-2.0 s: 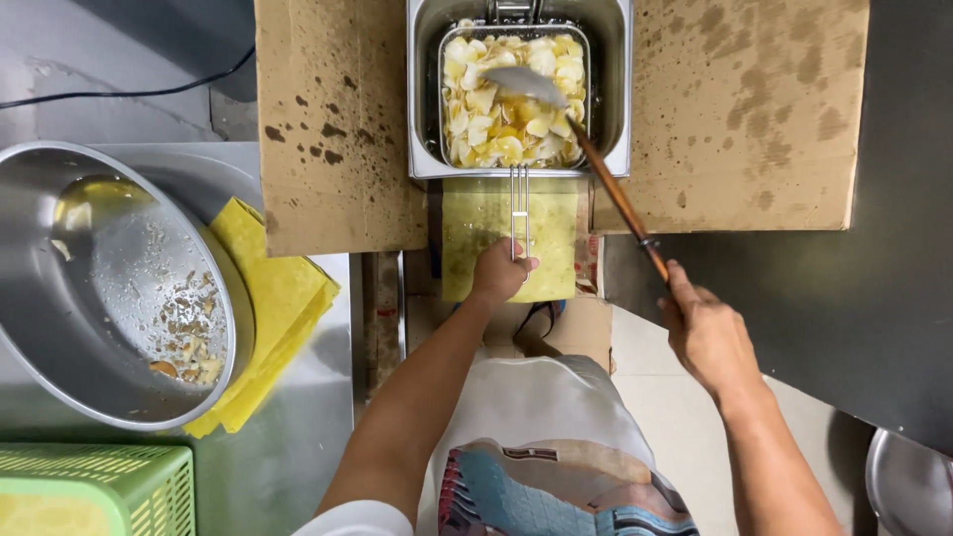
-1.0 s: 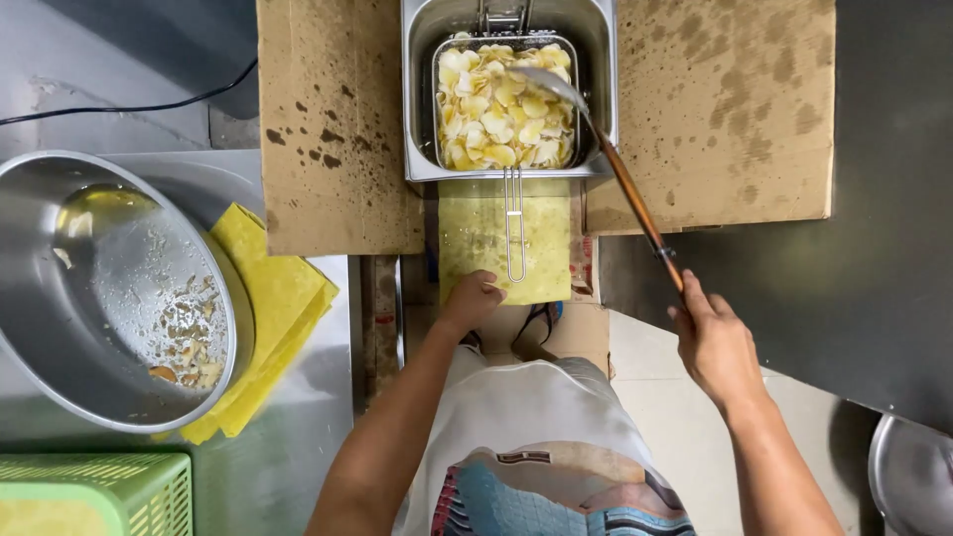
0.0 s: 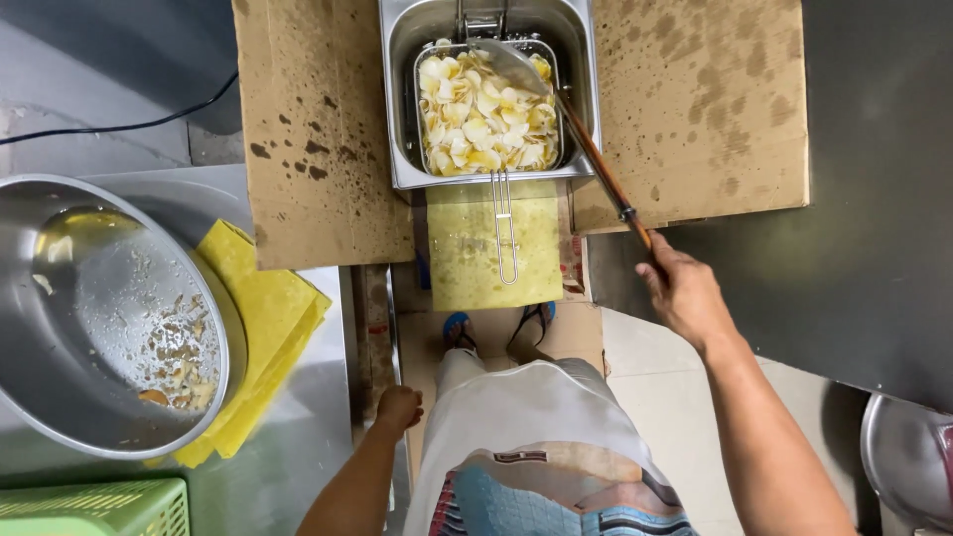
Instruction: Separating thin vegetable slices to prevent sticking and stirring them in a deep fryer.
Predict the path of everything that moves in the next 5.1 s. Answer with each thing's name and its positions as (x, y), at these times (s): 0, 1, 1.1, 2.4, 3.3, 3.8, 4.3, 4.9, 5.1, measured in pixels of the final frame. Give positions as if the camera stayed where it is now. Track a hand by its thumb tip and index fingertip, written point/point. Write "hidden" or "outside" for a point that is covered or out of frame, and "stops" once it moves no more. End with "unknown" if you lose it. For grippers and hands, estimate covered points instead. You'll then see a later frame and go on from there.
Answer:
mesh skimmer with long wooden handle: (596, 161) (586, 177) (602, 167) (564, 192) (586, 240) (578, 211) (597, 185) (604, 149) (607, 155)
left hand: (421, 387)/(419, 388) (410, 385)/(411, 380) (411, 382)/(411, 378) (424, 356)/(419, 348) (437, 352)/(434, 343) (463, 333)/(458, 323) (476, 327)/(473, 320) (478, 352)/(469, 348) (475, 364)/(473, 359)
right hand: (641, 267)/(650, 236) (631, 298)/(643, 265) (635, 301)/(650, 269) (606, 321)/(619, 288) (647, 367)/(657, 326) (626, 332)/(640, 301) (642, 298)/(649, 267) (661, 271)/(663, 240) (674, 282)/(673, 246)

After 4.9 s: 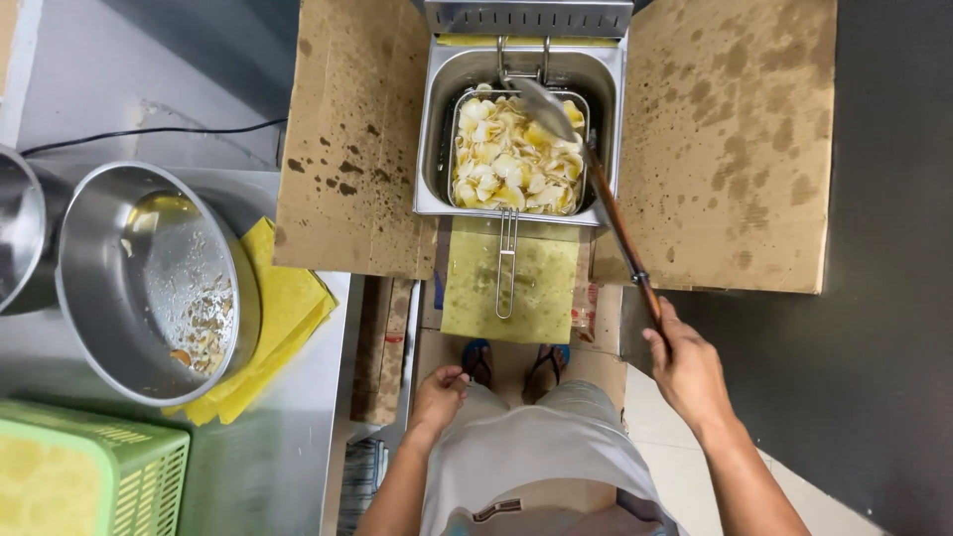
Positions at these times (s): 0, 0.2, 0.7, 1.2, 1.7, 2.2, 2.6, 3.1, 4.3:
mesh skimmer with long wooden handle: (608, 203) (608, 209) (622, 204) (579, 202) (581, 208) (585, 225) (617, 219) (608, 253) (393, 192)
left hand: (467, 378)/(462, 373) (463, 389)/(463, 384) (453, 387)/(453, 380) (433, 390)/(434, 383) (424, 391)/(426, 386) (424, 388)/(424, 384) (422, 383)/(422, 379) (416, 382)/(420, 376) (294, 382)/(302, 365)
right hand: (646, 332)/(658, 301) (659, 345)/(667, 309) (660, 330)/(668, 293) (609, 314)/(613, 284) (607, 334)/(616, 297) (614, 343)/(630, 313) (625, 359)/(648, 327) (620, 384)/(632, 348) (412, 357)/(413, 311)

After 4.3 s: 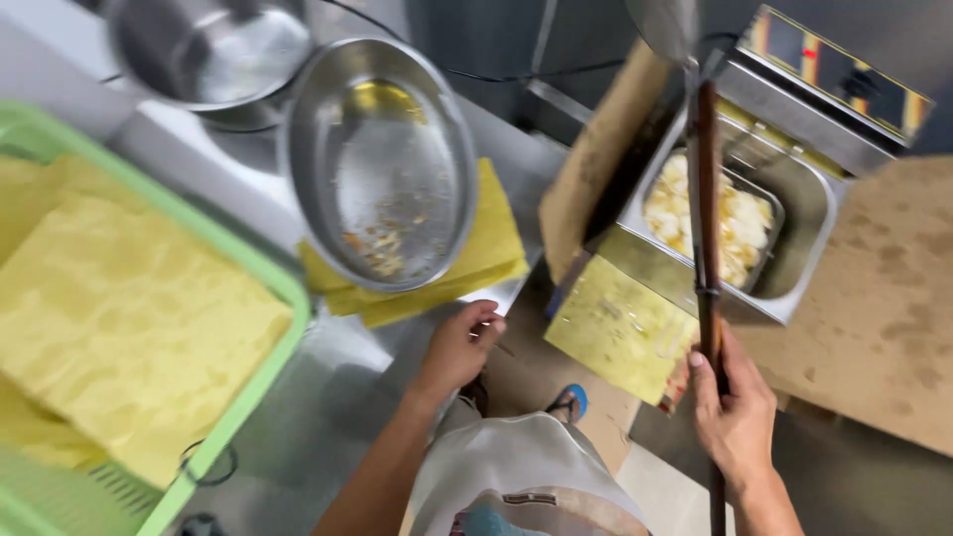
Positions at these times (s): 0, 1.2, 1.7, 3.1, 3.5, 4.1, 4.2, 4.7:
mesh skimmer with long wooden handle: (706, 208) (342, 195) (362, 232) stops
left hand: (499, 326)/(499, 313) (471, 384)/(477, 371) (487, 381)/(486, 369) unknown
right hand: (696, 361)/(713, 320) (629, 465)/(630, 449) outside outside outside outside outside outside

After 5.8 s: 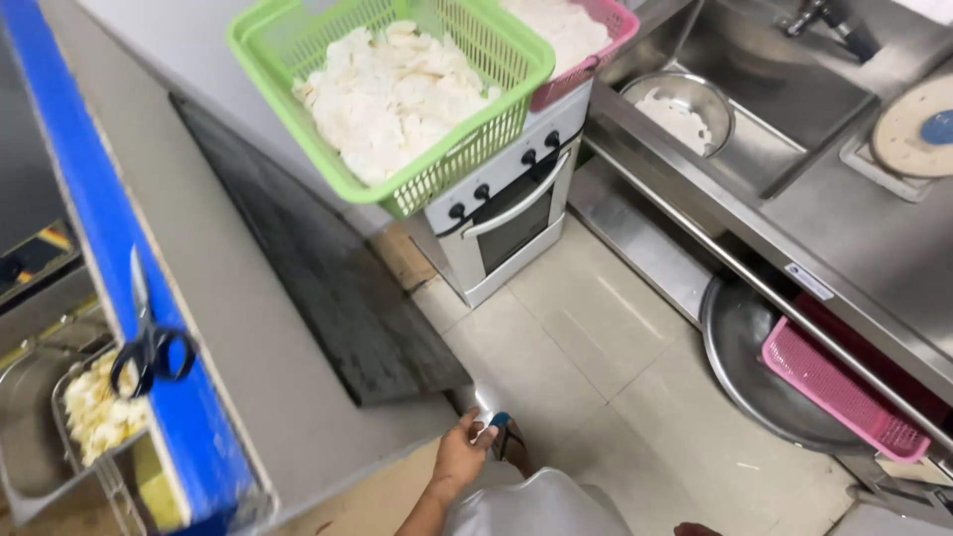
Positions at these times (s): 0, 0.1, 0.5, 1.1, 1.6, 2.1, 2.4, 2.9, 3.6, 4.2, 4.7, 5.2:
left hand: (492, 427)/(476, 411) (500, 401)/(488, 386) (492, 317)/(484, 307) (423, 113)/(405, 109) (436, 131)/(419, 129) (400, 123)/(390, 120) (381, 130)/(371, 123) (380, 109)/(375, 109) (372, 68)/(361, 62) (349, 91)/(348, 85) (373, 91)/(371, 98) (398, 126)/(380, 126)
right hand: (658, 510)/(658, 508) (661, 501)/(659, 499) (675, 428)/(672, 432) (622, 112)/(616, 100) (492, 43)/(479, 27) (425, 119)/(406, 126) (443, 119)/(430, 125) (412, 104)/(402, 107) (374, 65)/(366, 66) (390, 67)/(382, 60) (395, 78)/(388, 85) (413, 110)/(411, 115)

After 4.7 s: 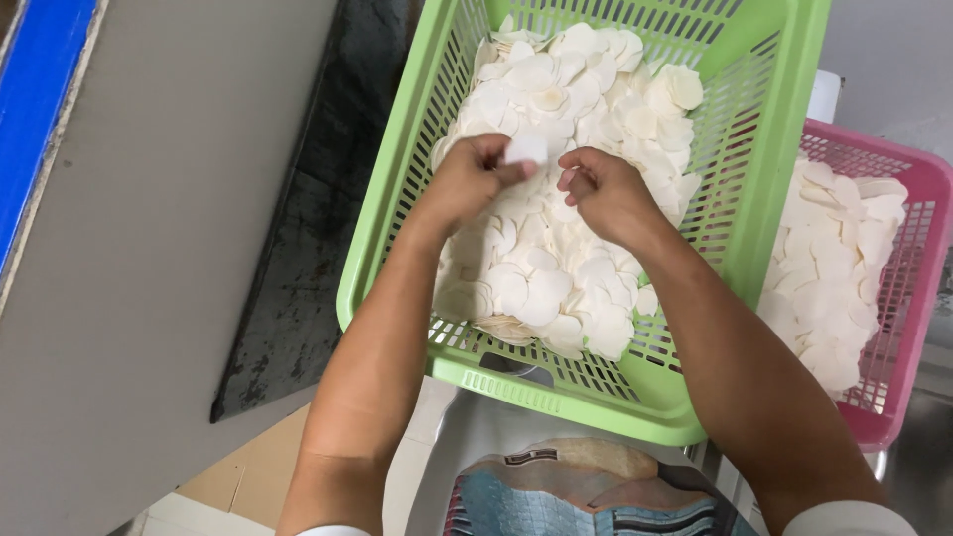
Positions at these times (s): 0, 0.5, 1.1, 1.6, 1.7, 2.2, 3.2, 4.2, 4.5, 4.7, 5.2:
clump of white vegetable slices: hidden hidden (520, 150) (543, 164) (534, 146) hidden hidden hidden hidden hidden hidden
thin white vegetable slice: hidden hidden hidden hidden hidden hidden (546, 202) (522, 187) (534, 192) (593, 193) hidden
left hand: (526, 176)/(519, 175) (516, 222)/(508, 192) (514, 165)/(512, 148) (532, 161)/(529, 152) (533, 170)/(533, 156) (529, 157)/(525, 153) (529, 187)/(535, 186) (490, 108)/(553, 136) (527, 126)/(541, 125) (533, 172)/(526, 144) (555, 186)/(525, 157)
right hand: (571, 179)/(560, 170) (555, 216)/(550, 214) (589, 149)/(585, 160) (575, 145)/(574, 166) (581, 139)/(576, 158) (578, 138)/(579, 168) (558, 164)/(555, 200) (536, 184)/(540, 175) (533, 205)/(537, 186) (593, 210)/(592, 182) outside/(950, 418)

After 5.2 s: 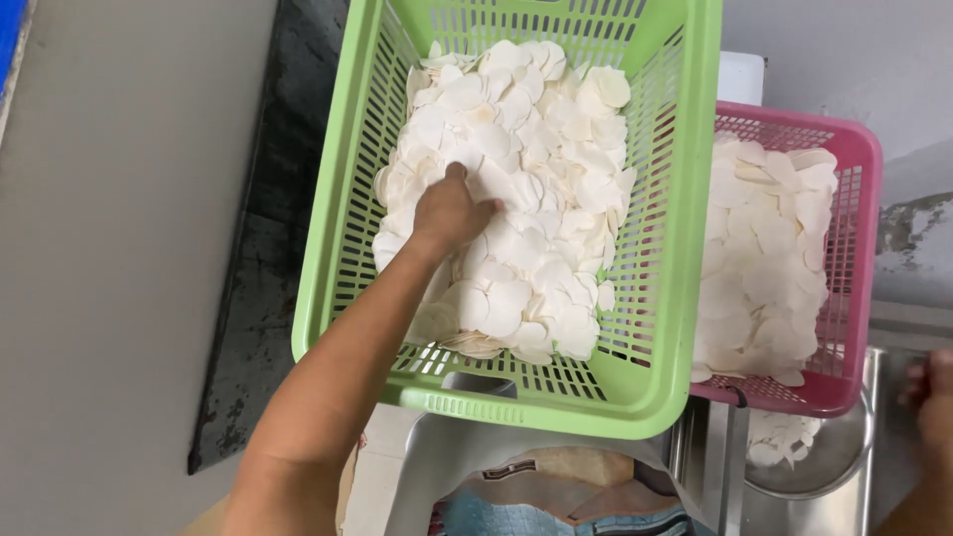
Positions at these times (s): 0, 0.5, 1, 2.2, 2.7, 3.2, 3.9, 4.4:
left hand: (497, 197)/(466, 173) (521, 207)/(533, 175) (529, 164)/(552, 145) (524, 217)/(529, 176) (491, 254)/(477, 218) (489, 235)/(492, 228) (473, 216)/(489, 208) (489, 266)/(482, 231)
right hand: (936, 350)/(916, 367) (841, 424)/(851, 419) (865, 375)/(857, 356) (919, 410)/(914, 401) (549, 227)/(536, 200) (539, 199)/(531, 191) unknown

